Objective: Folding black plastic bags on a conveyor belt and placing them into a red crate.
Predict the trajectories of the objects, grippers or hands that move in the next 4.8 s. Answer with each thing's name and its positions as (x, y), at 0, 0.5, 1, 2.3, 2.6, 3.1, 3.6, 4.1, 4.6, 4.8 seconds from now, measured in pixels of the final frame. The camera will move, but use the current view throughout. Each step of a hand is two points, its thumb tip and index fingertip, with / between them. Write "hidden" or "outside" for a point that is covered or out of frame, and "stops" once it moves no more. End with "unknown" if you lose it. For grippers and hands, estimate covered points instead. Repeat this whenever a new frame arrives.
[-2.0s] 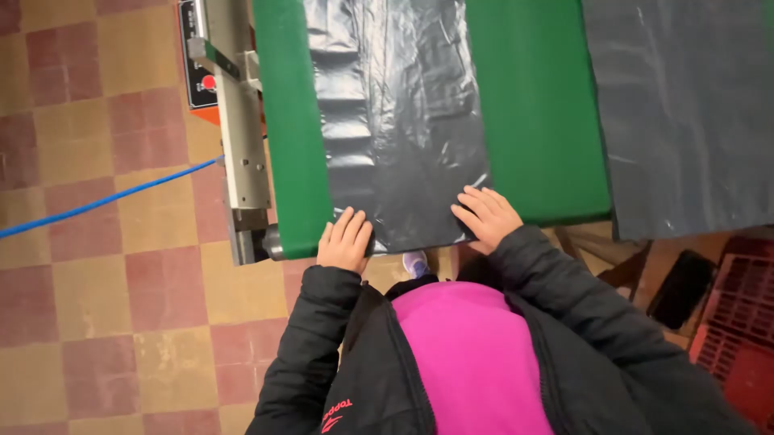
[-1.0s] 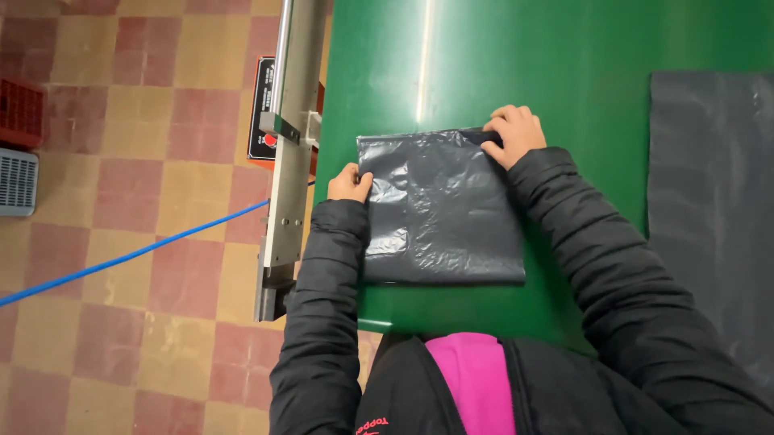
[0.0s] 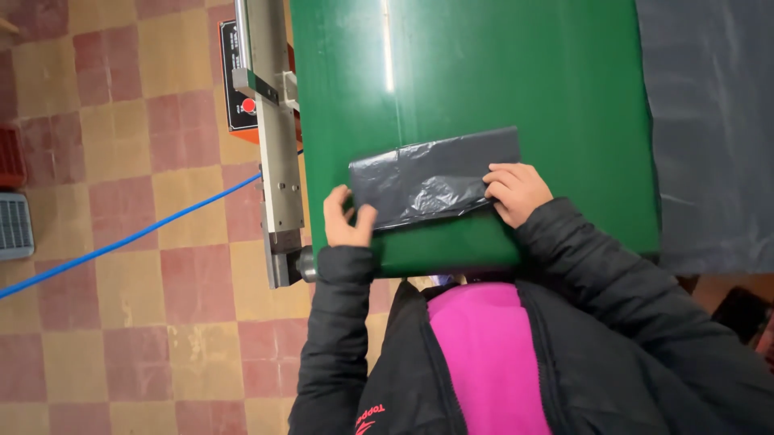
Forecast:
black plastic bag: (433, 179) (495, 207) (480, 191) (590, 168) stops
black plastic bag: (714, 127) (714, 127) (714, 127) (706, 91) (690, 112) (687, 111) (673, 109) (668, 132) (666, 133) (689, 138)
left hand: (370, 204)/(344, 186) (458, 232)/(456, 227) (447, 159)/(422, 161) outside (706, 11)/(681, 9) (683, 47)/(725, 51) (707, 102)/(679, 78) (720, 202)/(722, 194) (734, 106)/(700, 104) (753, 114)/(727, 109)
right hand: (497, 200)/(490, 194) (470, 264)/(446, 255) (499, 200)/(493, 200) outside outside outside outside (717, 211)/(708, 188) (770, 153)/(748, 141) (759, 167)/(753, 159)

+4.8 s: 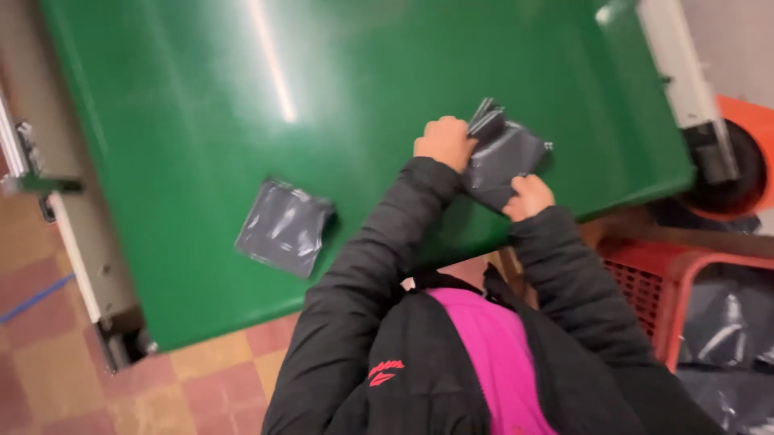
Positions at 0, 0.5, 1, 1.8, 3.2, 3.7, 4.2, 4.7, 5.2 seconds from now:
black plastic bag: (284, 227) (324, 221) (341, 191) outside hidden hidden hidden hidden hidden
black plastic bag: (504, 157) (347, 186) (349, 180) outside hidden hidden hidden hidden hidden
black plastic bag: hidden hidden hidden hidden (339, 69) (360, 167) (365, 179) (360, 170) (398, 189)
left hand: (477, 141)/(461, 138) (304, 182)/(288, 180) (319, 167)/(293, 153) (578, 291)/(608, 282) (428, 310)/(413, 292) (393, 319)/(371, 280) (361, 301)/(349, 288) (382, 292)/(381, 285) (323, 185)/(320, 178)
right hand: (514, 180)/(511, 174) (364, 196)/(371, 168) (353, 180)/(367, 162) outside (445, 304)/(448, 270) (446, 303)/(435, 260) (457, 281)/(439, 261) (446, 285)/(436, 264) (472, 169)/(469, 161)

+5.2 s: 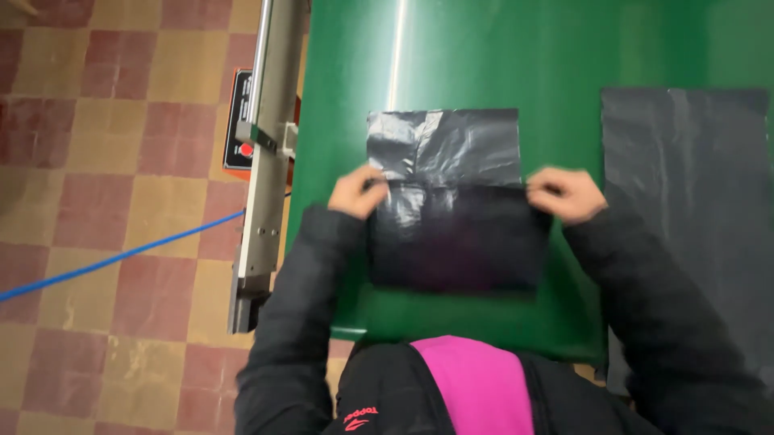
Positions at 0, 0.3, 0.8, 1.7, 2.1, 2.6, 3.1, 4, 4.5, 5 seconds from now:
black plastic bag: (453, 205) (440, 186) (443, 168) (467, 198) (500, 219) (475, 199) (495, 164) stops
black plastic bag: (689, 217) (689, 217) (689, 217) (689, 217) (689, 217) (689, 217) (662, 178) (613, 184) (634, 170) (662, 166)
left hand: (385, 187)/(384, 180) (371, 129)/(365, 127) (423, 155)/(406, 129) (405, 232)/(401, 228) (458, 188)/(463, 212) (439, 169)/(423, 180) (610, 293)/(643, 286) (548, 134)/(533, 131) (636, 167)/(621, 149) (599, 167)/(578, 131)
right hand: (529, 202)/(527, 194) (485, 115)/(489, 111) (473, 116)/(476, 107) (507, 236)/(497, 220) (487, 258)/(481, 246) (498, 208)/(489, 204) (601, 318)/(602, 306) (699, 117)/(728, 84) (700, 109)/(699, 95) (738, 205)/(737, 196)

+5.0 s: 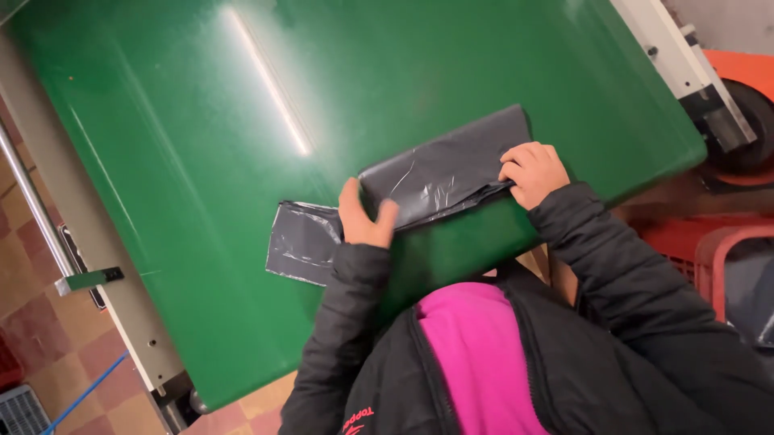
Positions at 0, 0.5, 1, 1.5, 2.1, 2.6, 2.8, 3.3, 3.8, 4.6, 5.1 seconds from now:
black plastic bag: (304, 243) (304, 243) (304, 243) (304, 243) (336, 235) (371, 241) (443, 254) (675, 420) hidden hidden hidden
black plastic bag: (445, 172) (470, 195) (456, 187) (385, 252) (242, 267) (318, 282) (690, 358) outside hidden hidden hidden
black plastic bag: hidden hidden hidden hidden hidden hidden hidden hidden (238, 167) (189, 239) (234, 227)
left hand: (389, 203)/(354, 180) (451, 221)/(450, 219) (441, 161)/(422, 160) (431, 231)/(410, 224) (322, 211)/(294, 204) (370, 227)/(365, 209) (432, 243)/(436, 227) (456, 258)/(461, 244) (427, 278)/(415, 261) (226, 372)/(223, 358) (151, 218)/(146, 210)
right hand: (514, 182)/(506, 178) (457, 249)/(445, 238) (491, 194)/(484, 190) (461, 215)/(469, 179) (353, 215)/(362, 187) (377, 235)/(378, 186) (466, 255)/(466, 221) outside (618, 336)/(639, 324) (339, 309)/(320, 306) (269, 166)/(269, 157)

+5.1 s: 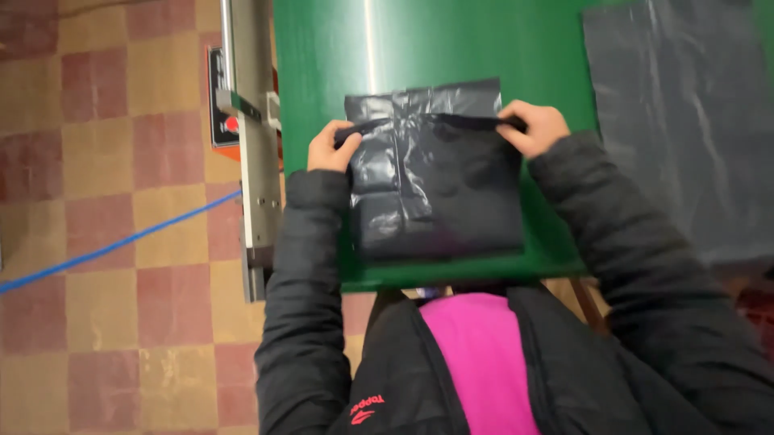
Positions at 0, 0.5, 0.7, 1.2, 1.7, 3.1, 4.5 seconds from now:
black plastic bag: (433, 175) (433, 160) (443, 152) (432, 162) (435, 190) (492, 231) (723, 129)
black plastic bag: (689, 127) (689, 127) (689, 127) (689, 127) (689, 127) (689, 127) (627, 115)
left hand: (359, 138)/(355, 128) (360, 119)/(349, 113) (383, 122)/(369, 105) (328, 167)/(368, 155) (433, 188)/(424, 154) (465, 213)/(448, 192) (548, 93)/(535, 90)
right hand: (499, 127)/(502, 117) (473, 111)/(476, 87) (482, 109)/(484, 95) (504, 189)/(492, 180) (413, 200)/(420, 156) (536, 291)/(523, 290) outside

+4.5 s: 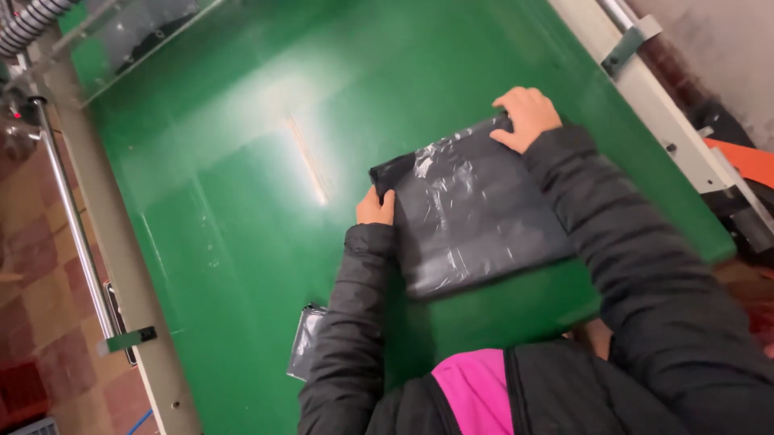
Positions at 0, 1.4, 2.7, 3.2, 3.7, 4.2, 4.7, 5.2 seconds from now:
black plastic bag: (307, 342) (307, 342) (223, 325) (295, 278) outside outside hidden hidden
black plastic bag: (472, 208) (499, 224) (379, 247) (369, 244) (439, 313) outside hidden hidden
left hand: (391, 192)/(384, 187) (456, 279)/(455, 274) (321, 258)/(305, 250) (334, 236)/(312, 215) (454, 332)/(473, 329) (537, 404)/(552, 403) (494, 376)/(504, 368) (315, 343)/(313, 329)
right hand: (496, 127)/(503, 98) (471, 288)/(466, 269) (391, 268)/(394, 244) (368, 260)/(382, 245) (481, 361)/(499, 336) outside outside (368, 377)/(358, 351)

